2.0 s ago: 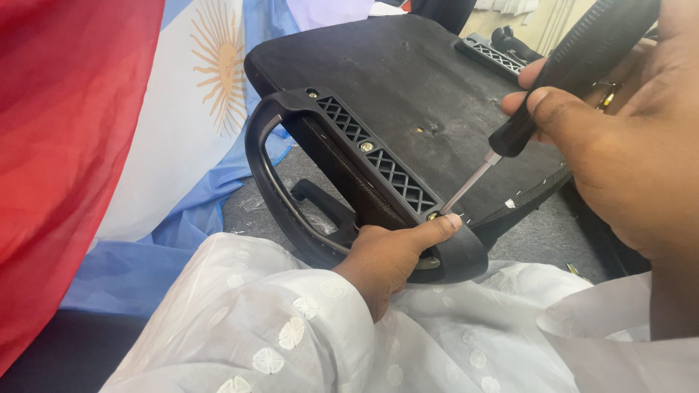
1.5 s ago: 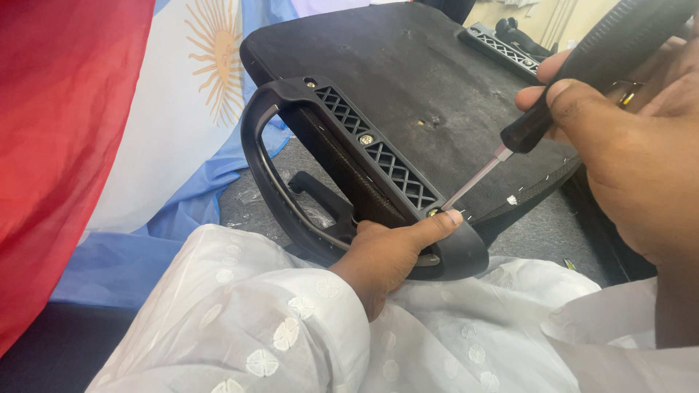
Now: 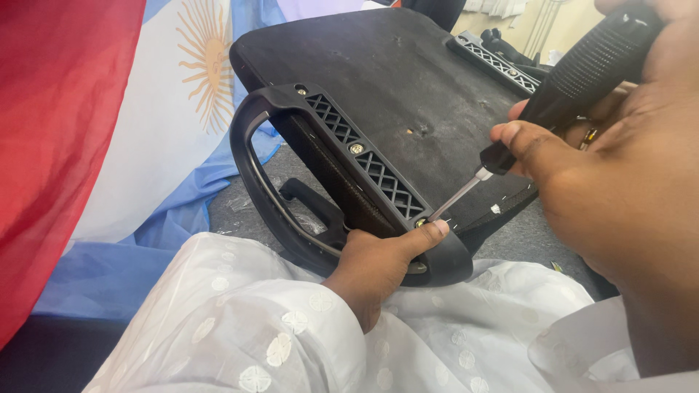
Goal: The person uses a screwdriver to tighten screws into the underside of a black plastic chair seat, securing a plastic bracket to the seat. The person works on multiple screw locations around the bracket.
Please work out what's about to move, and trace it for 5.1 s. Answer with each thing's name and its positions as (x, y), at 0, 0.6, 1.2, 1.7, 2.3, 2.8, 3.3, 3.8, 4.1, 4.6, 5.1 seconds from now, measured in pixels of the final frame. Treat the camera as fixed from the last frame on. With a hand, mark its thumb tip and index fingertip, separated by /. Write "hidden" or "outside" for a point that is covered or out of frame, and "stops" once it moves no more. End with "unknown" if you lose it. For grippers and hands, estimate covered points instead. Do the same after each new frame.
black-handled screwdriver: (546, 109) (567, 111) (546, 100) (556, 109) (526, 82) (535, 81) (522, 81) (524, 88) (514, 82) (516, 86) (529, 83)
left hand: (439, 226)/(412, 245) (441, 221)/(385, 243) (440, 220)/(400, 246) (447, 232)/(402, 252) (445, 229)/(424, 247) (412, 217)/(389, 242) (440, 222)/(422, 205) (443, 218)/(420, 222) (444, 218)/(424, 226) (448, 216)/(428, 222) (450, 220)/(427, 225)
right hand: (512, 131)/(535, 105) (525, 125)/(552, 104) (550, 132)/(553, 73) (523, 115)/(593, 76) (506, 113)/(562, 18) (501, 98)/(535, 22) (494, 95)/(514, 48) (504, 102)/(531, 40) (508, 107)/(538, 18) (512, 103)/(522, 51) (500, 85)/(544, 44)

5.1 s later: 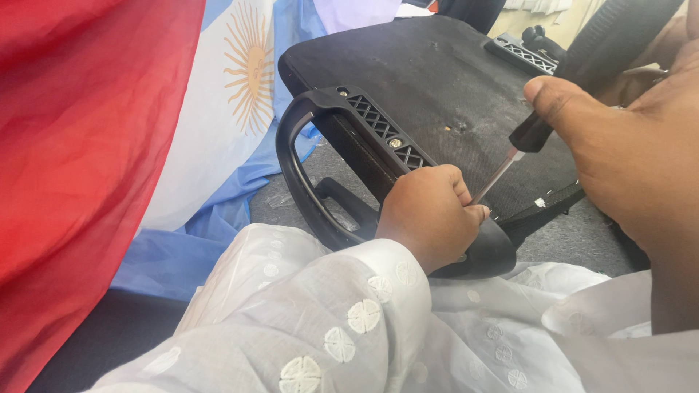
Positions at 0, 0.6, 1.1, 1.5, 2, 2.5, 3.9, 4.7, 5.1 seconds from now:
black-handled screwdriver: (570, 79) (573, 75) (559, 81) (555, 88) (554, 90) (563, 81) (572, 80) (551, 84) (549, 81)
left hand: (487, 214)/(464, 218) (482, 215)/(466, 220) (481, 214)/(466, 221) (478, 218)/(465, 222) (469, 220)/(463, 222) (478, 221)/(463, 212) stops
right hand: (540, 81)/(586, 41) (552, 81)/(559, 107) (548, 102)/(556, 67) (522, 107)/(564, 75) (531, 99)/(575, 16) (554, 98)/(571, 31) (561, 98)/(598, 5) (532, 89)/(549, 97) (552, 106)/(567, 61)

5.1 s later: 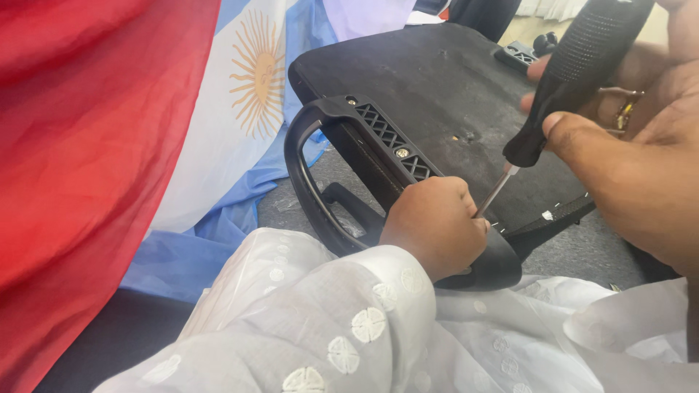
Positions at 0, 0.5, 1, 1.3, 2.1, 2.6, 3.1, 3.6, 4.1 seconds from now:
black-handled screwdriver: (557, 93) (555, 99) (567, 89) (562, 97) (579, 97) (571, 90) (559, 91) (558, 88) (540, 97)
right hand: (560, 118)/(576, 74) (533, 126)/(558, 121) (552, 89)/(574, 74) (544, 97)/(573, 77) (571, 110)/(612, 13) (557, 93)/(575, 48) (541, 91)/(553, 65) (548, 98)/(565, 108) (532, 114)/(537, 90)

